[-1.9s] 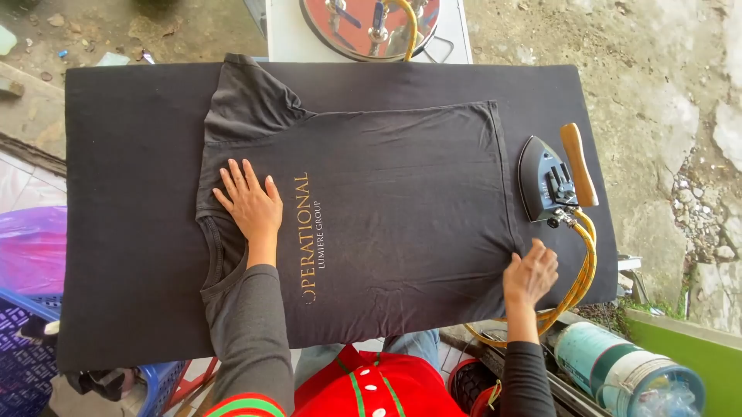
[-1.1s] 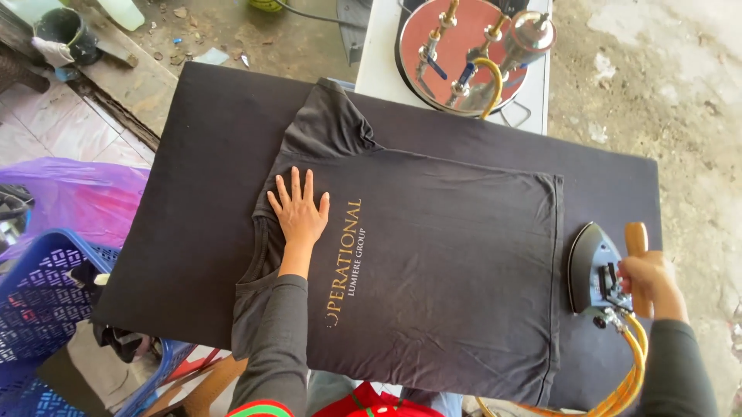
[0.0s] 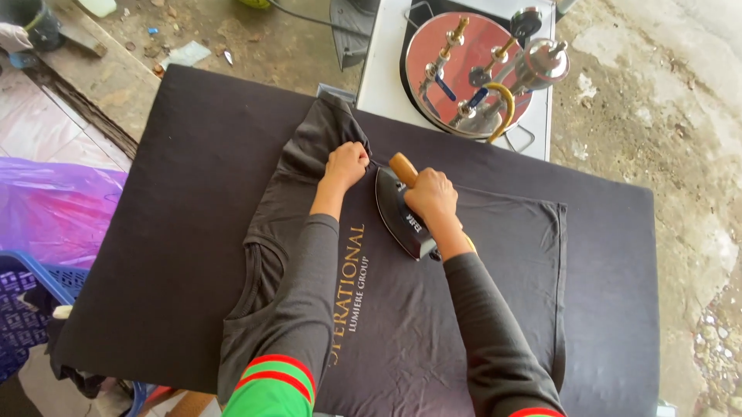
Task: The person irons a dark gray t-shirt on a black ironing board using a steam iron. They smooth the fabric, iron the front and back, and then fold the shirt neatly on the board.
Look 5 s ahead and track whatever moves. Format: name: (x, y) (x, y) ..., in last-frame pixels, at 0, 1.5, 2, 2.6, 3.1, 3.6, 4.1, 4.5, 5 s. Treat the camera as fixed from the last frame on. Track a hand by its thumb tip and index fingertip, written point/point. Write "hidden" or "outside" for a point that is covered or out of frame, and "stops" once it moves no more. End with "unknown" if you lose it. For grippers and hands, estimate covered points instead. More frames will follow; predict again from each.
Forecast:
dark gray printed t-shirt: (400, 290) (409, 286) (406, 293) (406, 293) (411, 289) (433, 281) (403, 318) (408, 316) (414, 318)
steam iron with wooden handle: (408, 212) (573, 258) (458, 240) (298, 234) (281, 256) (346, 291) (529, 324) (472, 311) (430, 235)
left hand: (365, 159)/(365, 160) (364, 160)/(363, 159) (296, 193)/(291, 169) (235, 254)/(230, 236) (258, 290)/(245, 298) (248, 297)/(240, 306) (246, 313)/(235, 329) (250, 311)/(241, 317) (248, 313)/(237, 321)
right hand: (418, 193)/(421, 189) (593, 255)/(599, 251) (474, 231)/(476, 225) (300, 214)/(309, 208) (279, 240)/(287, 227) (351, 275)/(356, 261) (555, 325)/(552, 321) (490, 306)/(493, 288) (446, 214)/(449, 206)

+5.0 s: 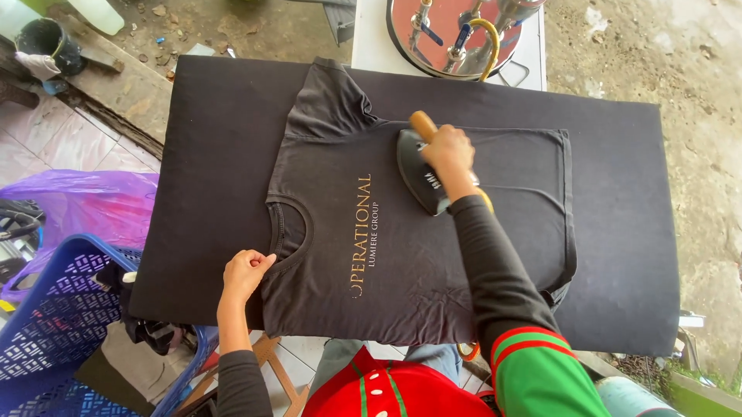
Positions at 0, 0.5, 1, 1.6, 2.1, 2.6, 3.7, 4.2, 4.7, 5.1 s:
dark gray printed t-shirt: (415, 237) (417, 230) (416, 223) (415, 226) (413, 230) (412, 220) (419, 174) (419, 196) (419, 197) (426, 194)
steam iron with wooden handle: (425, 169) (513, 172) (570, 170) (590, 235) (623, 236) stops
left hand: (275, 258)/(268, 267) (274, 259)/(266, 269) (270, 256)/(265, 270) (266, 247)/(261, 266) (273, 177)/(262, 179) (271, 136)/(268, 142) (281, 269)/(278, 275) (269, 301)/(269, 304) (253, 252)/(262, 252) (263, 194)/(261, 202)
right hand: (438, 147)/(441, 142) (535, 154)/(539, 152) (597, 162)/(601, 159) (610, 234)/(619, 232) (582, 203)/(593, 189) (570, 168)/(576, 166) (566, 256)/(568, 263) (578, 286)/(577, 294) (561, 267)/(578, 259) (523, 237)/(542, 221)

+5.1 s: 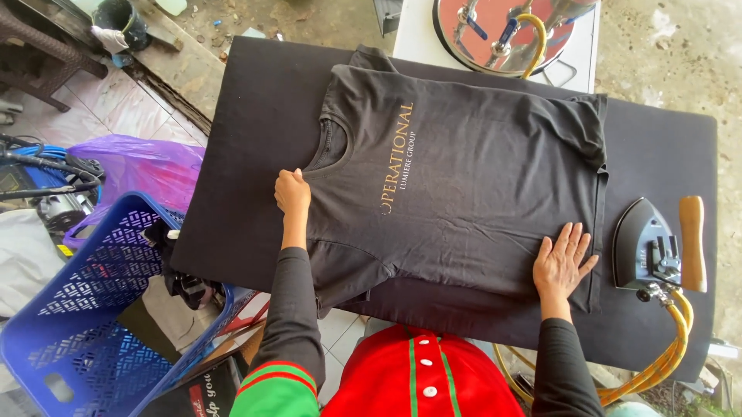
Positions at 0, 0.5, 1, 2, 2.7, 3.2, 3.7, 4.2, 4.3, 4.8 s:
dark gray printed t-shirt: (452, 185) (451, 186) (451, 186) (446, 167) (443, 171) (436, 173) (442, 166) (453, 161) (454, 163) (442, 164)
steam iron with wooden handle: (652, 246) (652, 246) (652, 246) (453, 235) (359, 231) (312, 205) (366, 249) (371, 182) (369, 190) (451, 223)
left hand: (297, 170)/(295, 178) (338, 174)/(330, 152) (305, 213)/(283, 199) (305, 191)/(305, 194) (304, 192)/(299, 195) (307, 248)/(308, 254) (303, 245)/(305, 248) stops
right hand: (547, 238)/(570, 224) (547, 235)/(570, 221) (672, 244)/(735, 238) (470, 242)/(478, 233) (372, 224)/(375, 220) (316, 189)/(325, 186) (379, 239)/(382, 238) (383, 169)/(385, 167) (379, 176)/(383, 172) (469, 214)/(473, 208)

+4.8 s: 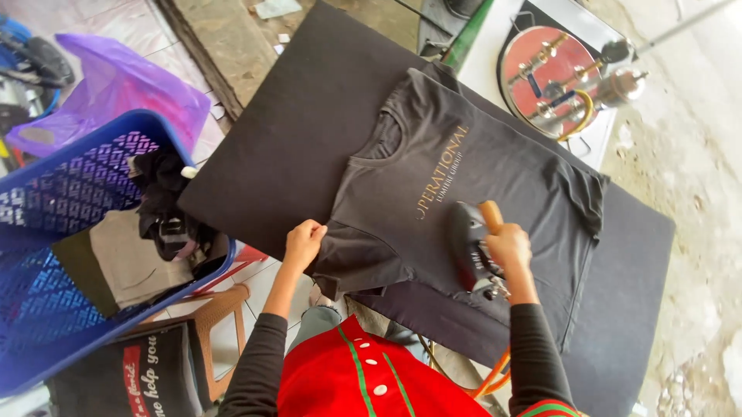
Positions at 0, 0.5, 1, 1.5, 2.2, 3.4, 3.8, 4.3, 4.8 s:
dark gray printed t-shirt: (475, 191) (473, 207) (467, 206) (474, 210) stops
steam iron with wooden handle: (478, 246) (553, 286) (475, 218) (580, 296) (459, 262) (522, 306) (504, 311) (549, 320) (602, 339)
right hand: (497, 243)/(497, 238) (571, 289)/(574, 281) (495, 213)/(496, 207) (606, 300)/(606, 297) (475, 261)/(472, 259) (545, 319)/(540, 308) (525, 319)/(518, 310) (578, 326)/(576, 323) (626, 343)/(624, 344)

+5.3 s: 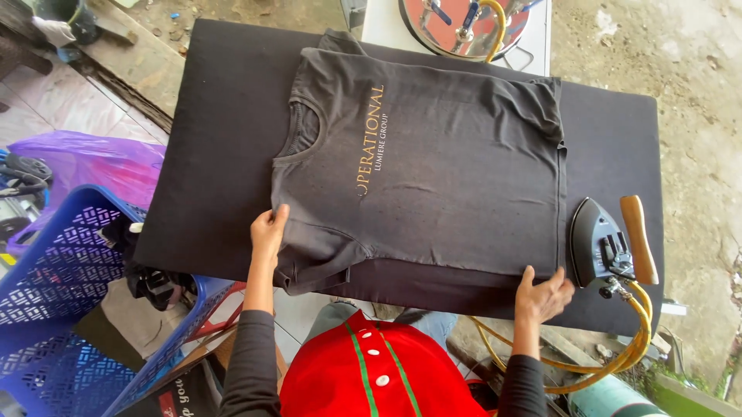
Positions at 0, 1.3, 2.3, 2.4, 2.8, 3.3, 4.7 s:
dark gray printed t-shirt: (417, 168) (413, 266) (414, 154) (412, 156) (414, 156) (414, 176) (407, 191)
left hand: (286, 206)/(268, 227) (171, 170)/(178, 170) (289, 211)/(281, 213) (296, 220)/(286, 222) (295, 221)/(287, 219) (281, 207)/(287, 218) (261, 209)/(256, 217)
right hand: (531, 268)/(564, 268) (737, 275)/(729, 257) (487, 204)/(497, 210) (530, 207)/(542, 211) (533, 245)/(551, 245) (543, 252)/(556, 250) (492, 259)/(502, 256)

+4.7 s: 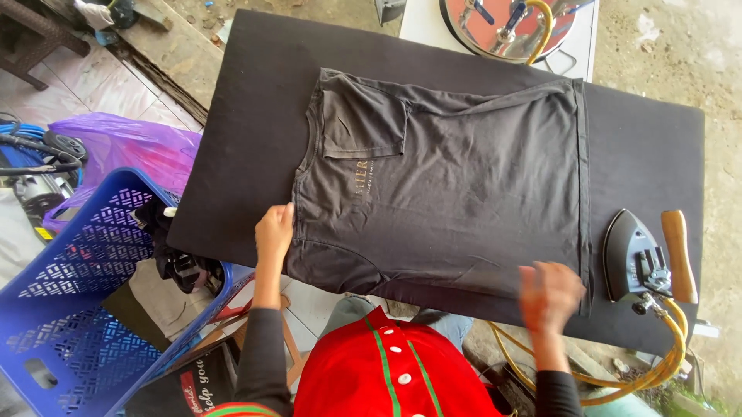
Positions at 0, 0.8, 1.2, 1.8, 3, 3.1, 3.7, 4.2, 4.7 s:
dark gray printed t-shirt: (438, 197) (432, 185) (426, 186) (436, 191) (442, 182) (436, 186) (440, 174) stops
left hand: (293, 206)/(288, 214) (401, 283)/(394, 279) (400, 283)/(392, 281) (396, 281)/(391, 281) (391, 130)/(381, 116) (395, 97)/(385, 89) (396, 76)/(393, 58) (394, 46)/(399, 38) (406, 53)/(401, 53)
right hand: (522, 271)/(533, 268) (422, 270)/(432, 278) (502, 195)/(505, 201) (588, 302)/(614, 310) (560, 168)/(567, 150) (554, 139)/(559, 125) (585, 94)/(602, 92) (588, 94)/(596, 92) (596, 96)/(604, 98)

